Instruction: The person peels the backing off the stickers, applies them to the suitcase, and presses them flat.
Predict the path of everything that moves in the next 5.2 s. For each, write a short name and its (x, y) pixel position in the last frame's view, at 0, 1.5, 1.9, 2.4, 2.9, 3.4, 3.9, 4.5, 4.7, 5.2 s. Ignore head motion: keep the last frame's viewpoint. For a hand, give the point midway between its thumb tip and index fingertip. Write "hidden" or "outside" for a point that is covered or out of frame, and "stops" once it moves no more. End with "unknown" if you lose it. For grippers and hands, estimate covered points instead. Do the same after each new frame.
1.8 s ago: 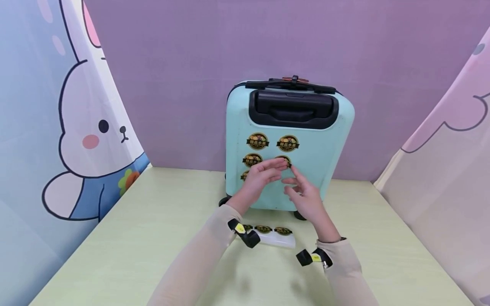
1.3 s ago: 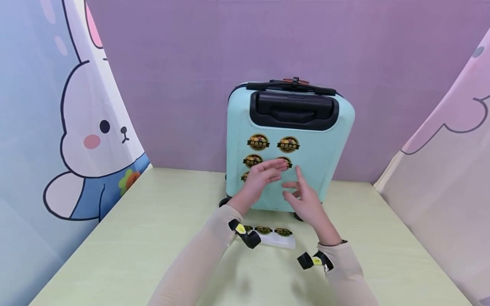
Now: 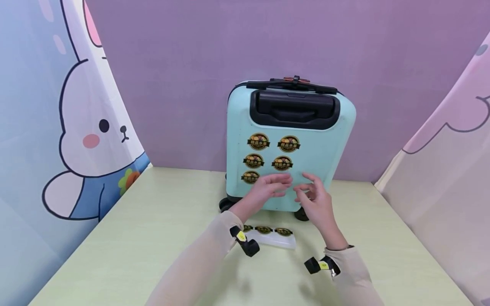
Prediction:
white sticker backing strip: (256, 235) (256, 235) (256, 235) (255, 233) (254, 232) (253, 230) (255, 224) (259, 216) stops
round black and gold sticker: (246, 228) (246, 228) (246, 228) (244, 225) (244, 224) (245, 219) (249, 211) (258, 205) stops
left hand: (288, 180) (248, 222) (247, 236) (244, 237) (245, 235) (244, 228) (245, 224) (252, 218) (253, 218) (258, 216)
right hand: (299, 182) (283, 221) (279, 223) (267, 230) (262, 237) (261, 239) (262, 230) (263, 217) (263, 215) (264, 211)

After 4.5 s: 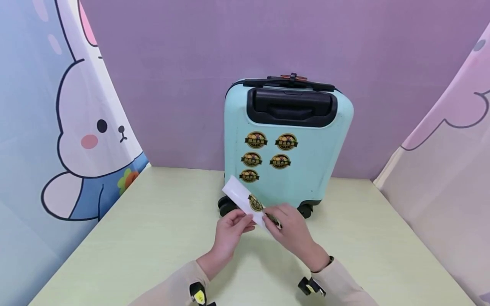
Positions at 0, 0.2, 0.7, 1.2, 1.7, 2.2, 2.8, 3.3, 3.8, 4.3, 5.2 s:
white sticker backing strip: (257, 214) (258, 214) (259, 213) (261, 213) (262, 212) (263, 212) (262, 213) (262, 215) (262, 218) (259, 219) (260, 227)
round black and gold sticker: (256, 203) (257, 203) (258, 202) (259, 202) (261, 200) (263, 203) (264, 202) (266, 201) (269, 199) (271, 199) (274, 199)
left hand: (250, 216) (252, 217) (257, 215) (259, 213) (258, 214) (256, 214) (256, 216) (254, 217) (254, 219) (251, 220) (250, 228)
right hand: (261, 215) (261, 214) (262, 209) (263, 210) (266, 210) (269, 207) (271, 205) (273, 204) (276, 202) (279, 202) (283, 202)

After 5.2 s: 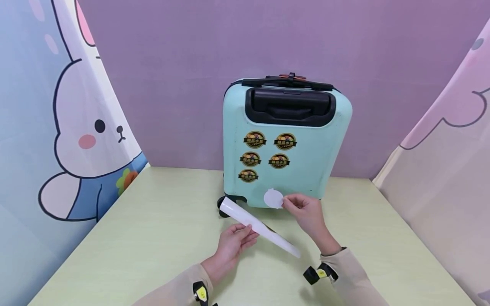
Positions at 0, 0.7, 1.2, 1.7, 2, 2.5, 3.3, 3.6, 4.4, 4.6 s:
round black and gold sticker: (273, 199) (272, 198) (272, 202) (269, 206) (267, 209) (266, 214) (265, 215) (265, 212) stops
left hand: (249, 228) (252, 229) (254, 231) (253, 226) (255, 216) (255, 213) (256, 213) (255, 211) stops
right hand: (282, 202) (281, 202) (279, 206) (277, 213) (277, 216) (275, 219) (276, 222) (277, 221) (279, 210) (278, 205)

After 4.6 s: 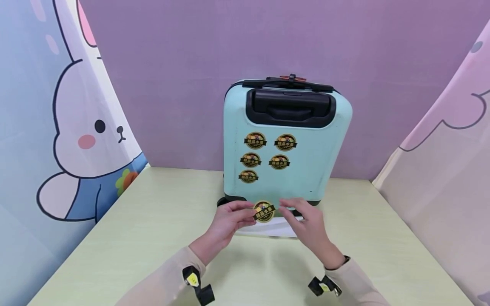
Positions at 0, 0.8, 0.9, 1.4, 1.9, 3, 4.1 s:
round black and gold sticker: (263, 212) (266, 209) (267, 208) (270, 200) (273, 192) (275, 183) (276, 181)
left hand: (253, 210) (258, 205) (259, 203) (262, 193) (264, 186) (265, 180) (267, 182)
right hand: (278, 206) (275, 208) (276, 207) (279, 200) (281, 192) (282, 184) (283, 185)

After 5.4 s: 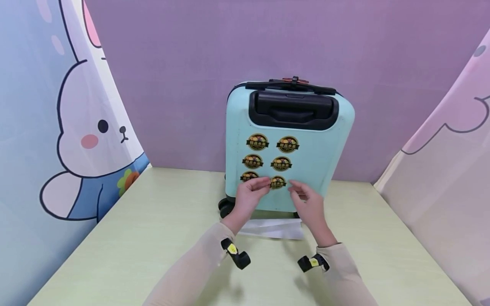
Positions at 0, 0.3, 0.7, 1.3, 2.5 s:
left hand: (268, 183) (268, 184) (268, 183) (266, 184) (260, 191)
right hand: (289, 186) (292, 179) (289, 174) (285, 174) (280, 176)

